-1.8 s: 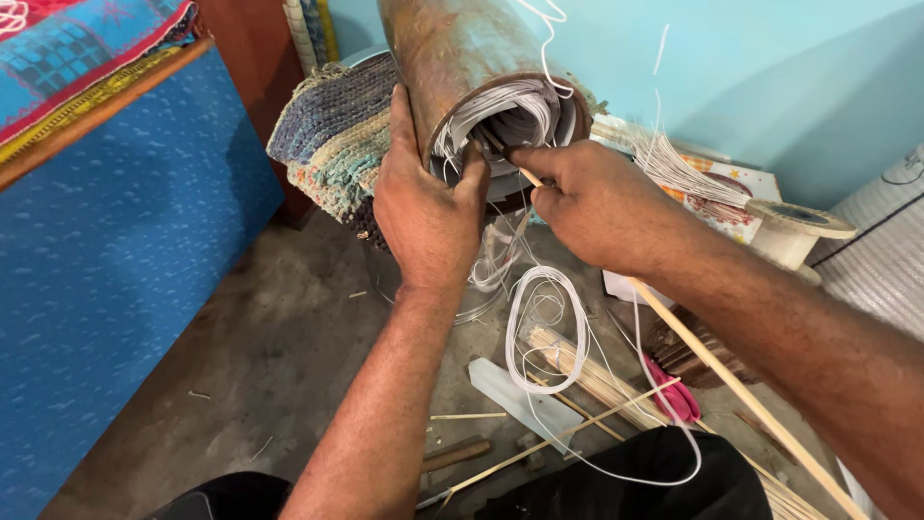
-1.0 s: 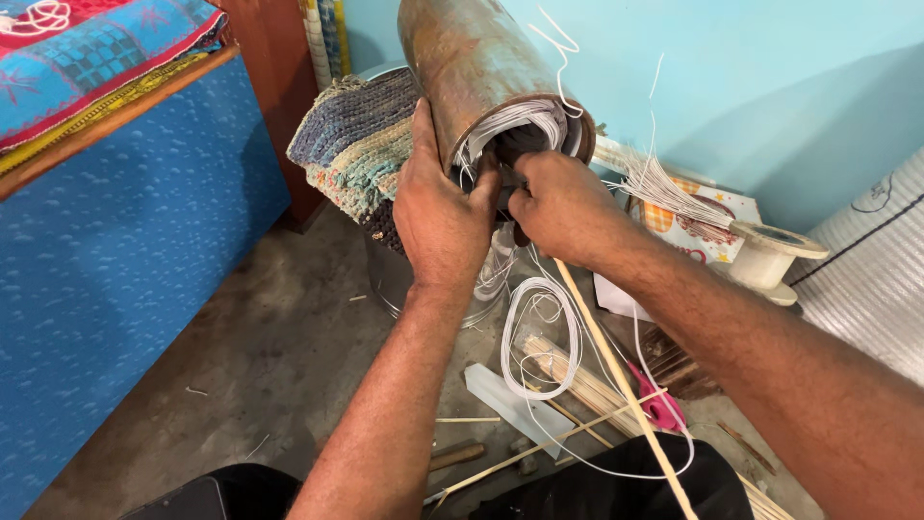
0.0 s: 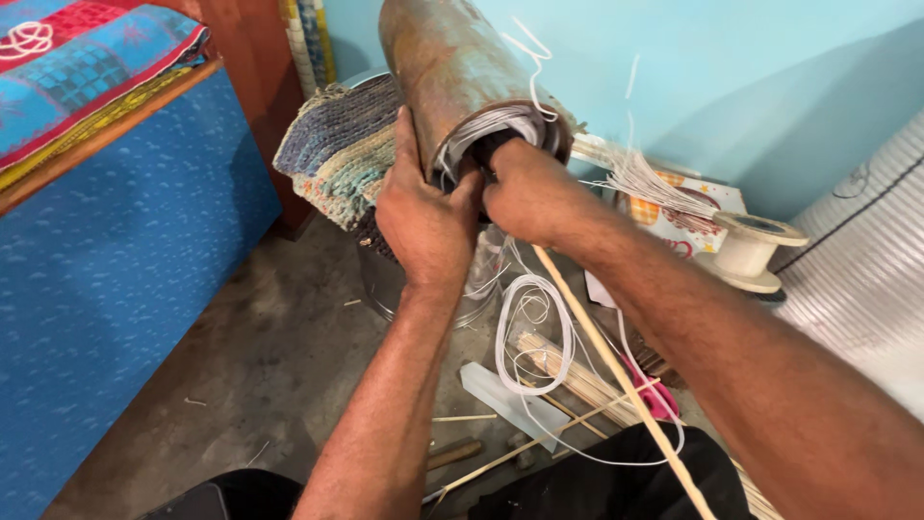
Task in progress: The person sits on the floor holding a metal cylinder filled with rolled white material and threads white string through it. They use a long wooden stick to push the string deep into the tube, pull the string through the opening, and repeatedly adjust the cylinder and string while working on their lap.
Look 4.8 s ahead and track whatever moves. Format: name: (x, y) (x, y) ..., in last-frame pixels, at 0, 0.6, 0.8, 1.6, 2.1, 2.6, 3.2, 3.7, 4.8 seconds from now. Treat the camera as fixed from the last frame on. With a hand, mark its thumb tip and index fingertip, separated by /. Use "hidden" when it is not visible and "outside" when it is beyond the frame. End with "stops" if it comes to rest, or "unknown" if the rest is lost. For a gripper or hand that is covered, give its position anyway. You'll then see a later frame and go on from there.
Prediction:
rusty metal cylinder with white windings: (469, 87) (468, 88) (468, 87) (468, 84) (463, 74) (465, 90) (462, 77) (459, 75) (484, 114)
long thin wooden stick: (606, 354) (595, 367) (596, 373) (590, 368) (585, 397) (586, 377) (597, 392) (546, 380) (595, 385)
left hand: (479, 173)/(399, 111) (476, 168)/(398, 104) (475, 174)/(399, 111) (469, 159)/(400, 102) (472, 154)/(392, 101) (469, 163)/(398, 101) (475, 149)/(394, 107) (467, 154)/(414, 118) (530, 312)/(583, 278)
right hand: (492, 189)/(496, 185) (483, 196)/(493, 192) (484, 193)/(492, 193) (496, 197)/(499, 215) (491, 196)/(495, 189) (468, 170)/(486, 168) (489, 174)/(485, 186) (489, 169)/(480, 182) (567, 321)/(554, 350)

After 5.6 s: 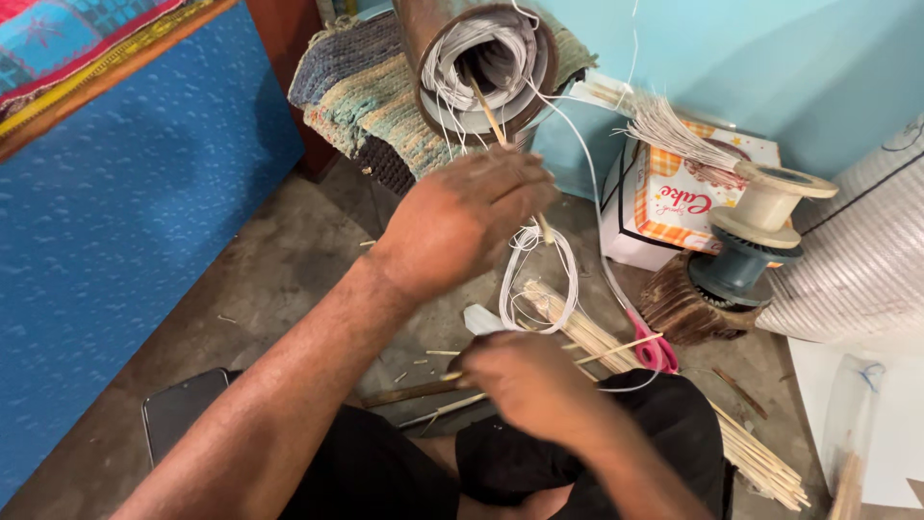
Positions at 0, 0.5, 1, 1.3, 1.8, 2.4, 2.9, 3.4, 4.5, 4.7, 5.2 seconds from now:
long thin wooden stick: (504, 147) (523, 177) (518, 176) (514, 172) (516, 174) (518, 180) (512, 173) (509, 175) (495, 161) (495, 161) (497, 145)
small metal hammer: (496, 396) (490, 398) (443, 367) (431, 387) (529, 315) (580, 311) (574, 289) (540, 235) (531, 209) (526, 193) (503, 190)
short wooden stick offcut: (498, 364) (477, 338) stops
left hand: (521, 206)/(552, 183) (495, 153)/(512, 121) (490, 143)/(507, 110) (489, 141)/(505, 114) (503, 148)/(523, 113) (511, 166)/(530, 130) (509, 163)/(529, 132) (497, 167)/(526, 135) (490, 136)/(508, 110) (489, 134)/(505, 108) (489, 129)/(505, 100)
right hand: (471, 380)/(460, 374) (448, 411)/(447, 412) (462, 395)/(451, 385) (449, 421)/(454, 413) (517, 348)/(517, 340) (546, 287)/(541, 293) (552, 286)/(543, 270) (531, 248)/(536, 239) (523, 227)/(532, 205) (521, 213)/(527, 205) (507, 216)/(521, 212)

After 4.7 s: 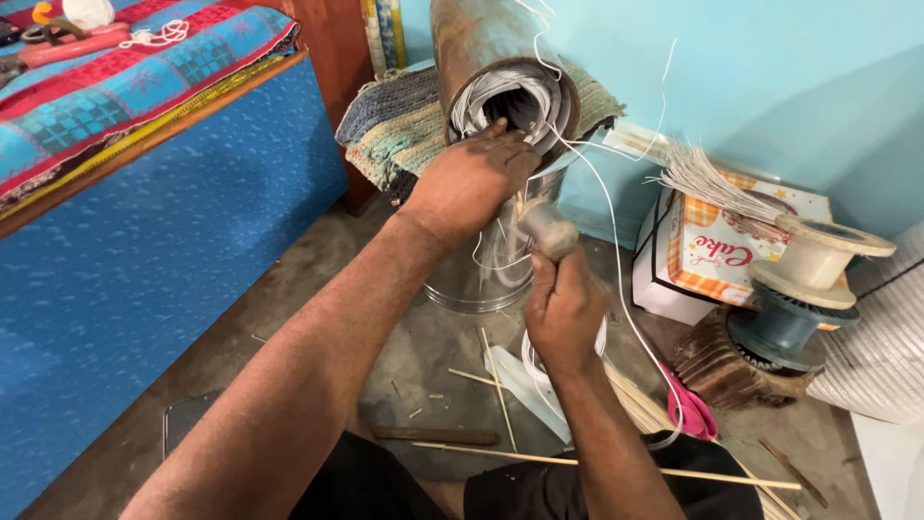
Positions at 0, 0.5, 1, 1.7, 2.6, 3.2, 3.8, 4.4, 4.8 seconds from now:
rusty metal cylinder with white windings: (498, 75) (498, 75) (498, 75) (498, 75) (498, 75) (498, 75) (498, 75) (495, 59) (493, 56)
long thin wooden stick: (520, 202) (522, 187) (520, 189) (517, 188) (515, 181) (515, 174) (508, 147) (502, 139) (492, 122)
small metal hammer: (547, 234) (526, 228) (544, 255) (538, 271) (525, 232) (537, 201) (462, 374) (458, 382) (458, 382)
left hand: (514, 176)/(531, 153) (514, 172)/(532, 146) (505, 181)/(520, 150) (505, 173)/(520, 146) (506, 174)/(517, 145) (502, 173)/(514, 145) (483, 109)/(422, 41) (487, 114)/(431, 73) (487, 126)/(430, 82)
right hand: (541, 253)/(548, 246) (528, 256)/(544, 253) (545, 269)/(544, 248) (532, 254)/(539, 245) (525, 245)/(536, 241) (538, 228)/(547, 234) (474, 390)/(490, 383) (508, 147)/(497, 162) (506, 126)/(502, 138)

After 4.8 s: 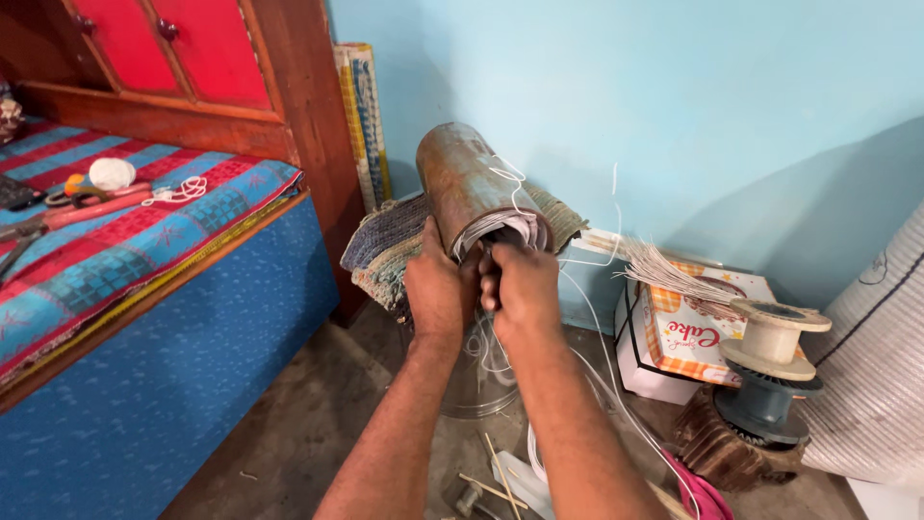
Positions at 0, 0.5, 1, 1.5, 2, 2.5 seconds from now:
rusty metal cylinder with white windings: (476, 195) (476, 198) (480, 199) (470, 205) (456, 203) (485, 191)
long thin wooden stick: (485, 251) (529, 247) hidden hidden hidden hidden
left hand: (479, 252)/(426, 219) (485, 245)/(427, 216) (497, 252)/(440, 218) (409, 191)/(429, 197) (416, 194)/(409, 189) (547, 244)/(569, 197)
right hand: (495, 250)/(492, 260) (530, 256)/(542, 265) (556, 289)/(588, 265) (523, 224)/(510, 186) (487, 242)/(473, 218) (521, 254)/(508, 258)

